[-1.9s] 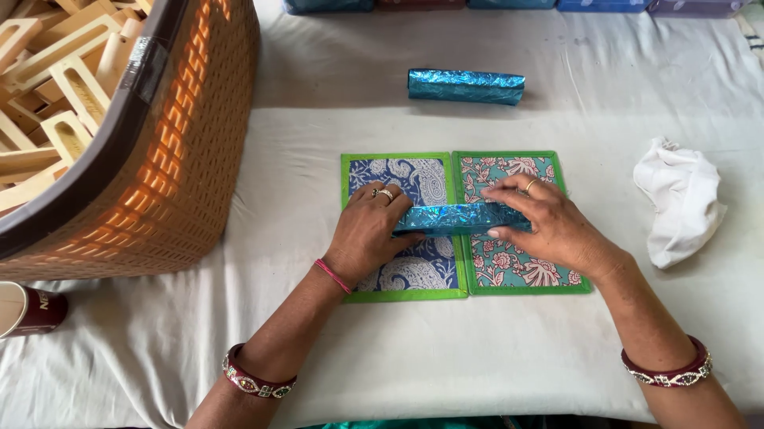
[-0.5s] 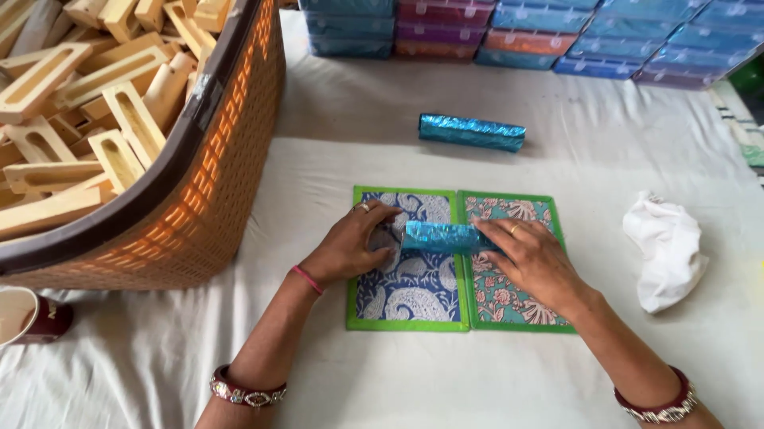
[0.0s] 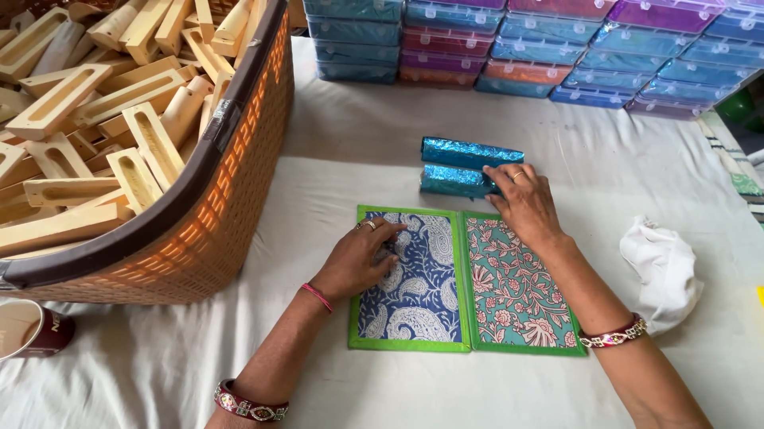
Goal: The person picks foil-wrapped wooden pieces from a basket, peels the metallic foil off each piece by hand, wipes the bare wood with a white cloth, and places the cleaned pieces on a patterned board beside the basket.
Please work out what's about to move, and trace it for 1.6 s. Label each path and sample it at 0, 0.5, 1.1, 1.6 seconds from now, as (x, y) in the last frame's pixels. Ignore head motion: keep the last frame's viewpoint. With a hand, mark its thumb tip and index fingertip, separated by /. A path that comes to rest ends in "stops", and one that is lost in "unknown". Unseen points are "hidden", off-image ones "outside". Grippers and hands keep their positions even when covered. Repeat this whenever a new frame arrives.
right hand: (486, 200)/(486, 170) (487, 188)/(488, 162) (526, 206)/(533, 183) (585, 198)/(593, 188)

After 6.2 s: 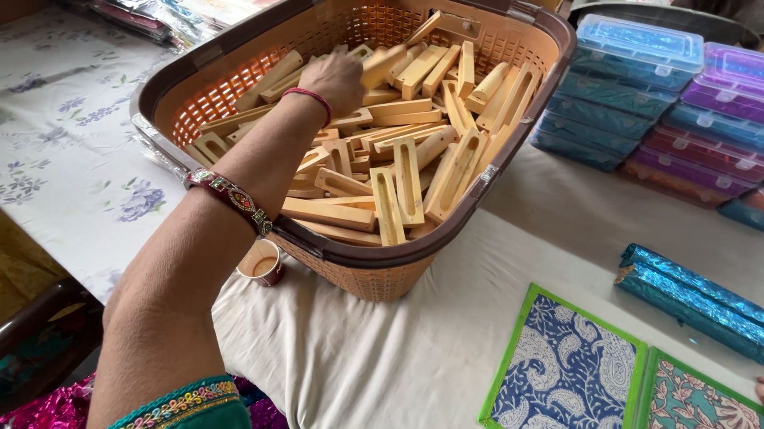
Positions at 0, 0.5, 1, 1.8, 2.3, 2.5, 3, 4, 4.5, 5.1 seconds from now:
flat slotted wooden piece: hidden hidden hidden hidden (371, 90) (359, 40) (469, 98) (697, 393) (668, 387) (606, 374)
flat slotted wooden piece: hidden hidden hidden hidden hidden (379, 49) (547, 134) outside outside outside
left hand: (364, 87)/(352, 80) (322, 100)/(316, 97) (345, 130)/(346, 114) (348, 121)/(366, 109) (351, 117)/(356, 105) (377, 67)/(379, 52) (529, 124)/(531, 110) (724, 416)/(738, 419) (648, 401)/(675, 360) (546, 381)/(542, 352)

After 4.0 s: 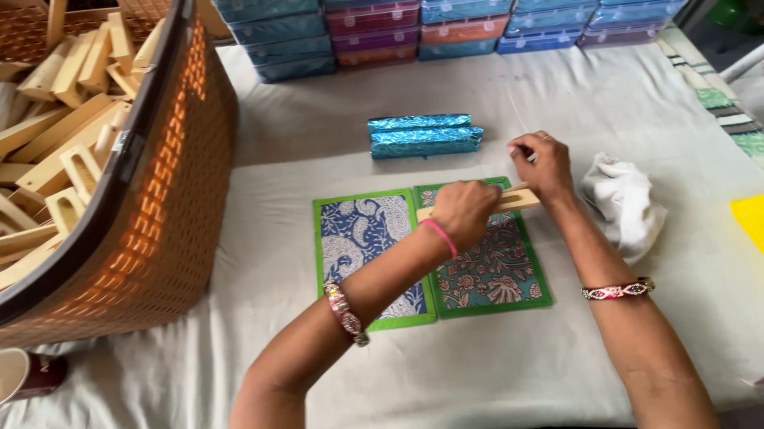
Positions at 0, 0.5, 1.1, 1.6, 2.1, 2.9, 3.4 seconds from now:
white cloth: (623, 205) (623, 205) (561, 214) (390, 237) (416, 229) (480, 285) (480, 285)
flat slotted wooden piece: (460, 206) (433, 217) (388, 239) (413, 226) (414, 229) (419, 230) (407, 223)
left hand: (478, 210)/(487, 206) (426, 236)/(429, 194) (353, 276)/(341, 256) (380, 267)/(369, 255) (389, 268)/(378, 254) (383, 263)/(374, 236) (370, 249)/(363, 222)
right hand: (511, 148)/(509, 144) (561, 148)/(565, 137) (569, 199)/(578, 167) (414, 255)/(403, 243) (431, 247)/(424, 240) (516, 185)/(514, 175) (515, 222)/(502, 194)

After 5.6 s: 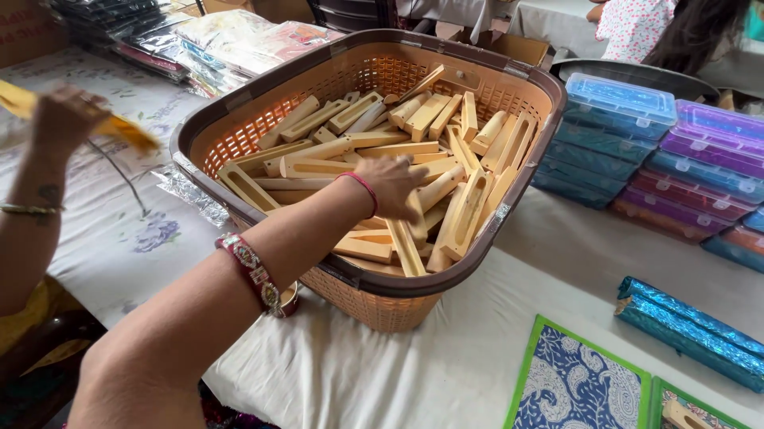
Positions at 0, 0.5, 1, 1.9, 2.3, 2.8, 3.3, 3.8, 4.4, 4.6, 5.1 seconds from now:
white cloth: outside outside outside outside outside outside (637, 405) (648, 401) outside outside (618, 426)
rounded slotted wooden piece: (437, 188) (440, 189) (433, 127) (492, 113) (632, 391) (635, 393) (643, 418) (644, 423) (660, 420) (658, 424) (671, 427)
left hand: (413, 222)/(421, 166) (430, 222)/(431, 191) (425, 144)/(419, 141) (433, 97)/(418, 63) (588, 352)/(584, 335) (580, 405)/(583, 361) outside/(597, 411) outside/(591, 410) (610, 424)/(608, 399) (611, 400)/(606, 394) outside/(621, 410)

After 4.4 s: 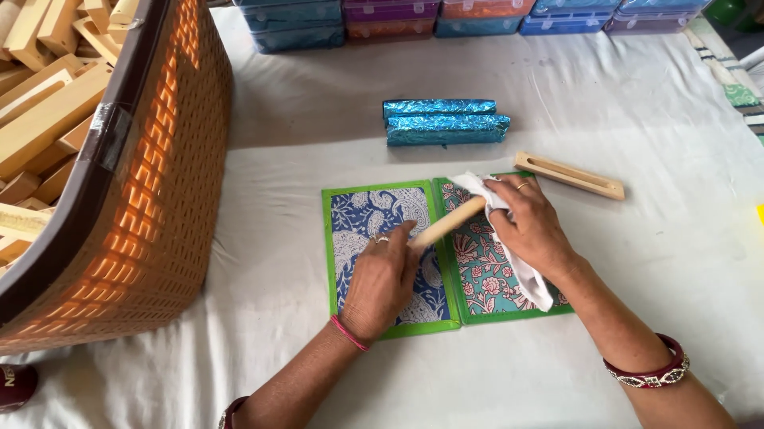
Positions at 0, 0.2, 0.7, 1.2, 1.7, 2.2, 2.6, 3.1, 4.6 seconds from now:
white cloth: (501, 226) (486, 215) (440, 238) (461, 220) (478, 188) (431, 226) (443, 226) (474, 205) (478, 213)
left hand: (417, 252)/(411, 231) (408, 234)/(410, 226) (428, 261)/(424, 232) (425, 257)/(427, 227) (417, 255)/(419, 228) (424, 265)/(395, 200) (421, 266)/(403, 201) (418, 268)/(422, 212) (423, 251)/(422, 224)
right hand: (494, 214)/(486, 187) (491, 216)/(481, 188) (453, 260)/(441, 246) (469, 238)/(461, 225) (500, 209)/(483, 188) (452, 253)/(426, 231) (455, 247)/(444, 230) (481, 230)/(465, 215) (480, 214)/(474, 178)

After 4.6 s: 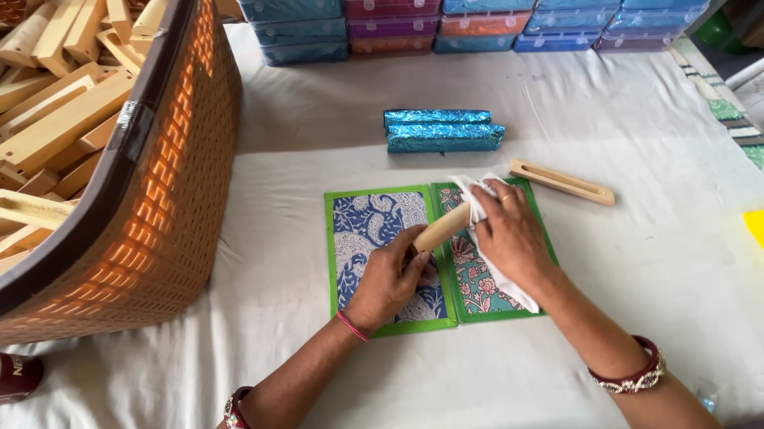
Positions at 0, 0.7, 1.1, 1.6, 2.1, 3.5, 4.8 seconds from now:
white cloth: (480, 220) (436, 220) (426, 224) (457, 223) (417, 230) (487, 235) (447, 277)
rounded slotted wooden piece: (451, 224) (454, 218) (443, 225) (433, 226) (451, 220) (448, 226) (444, 233)
left hand: (426, 254)/(426, 228) (407, 231)/(422, 246) (388, 226)/(418, 243) (414, 241)/(414, 235) (412, 252)/(416, 251) (434, 261)/(417, 224) (416, 278)/(420, 228)
right hand: (482, 221)/(476, 186) (461, 246)/(445, 203) (449, 250)/(434, 207) (466, 236)/(458, 203) (446, 250)/(416, 220) (499, 217)/(489, 179) (449, 262)/(441, 240)

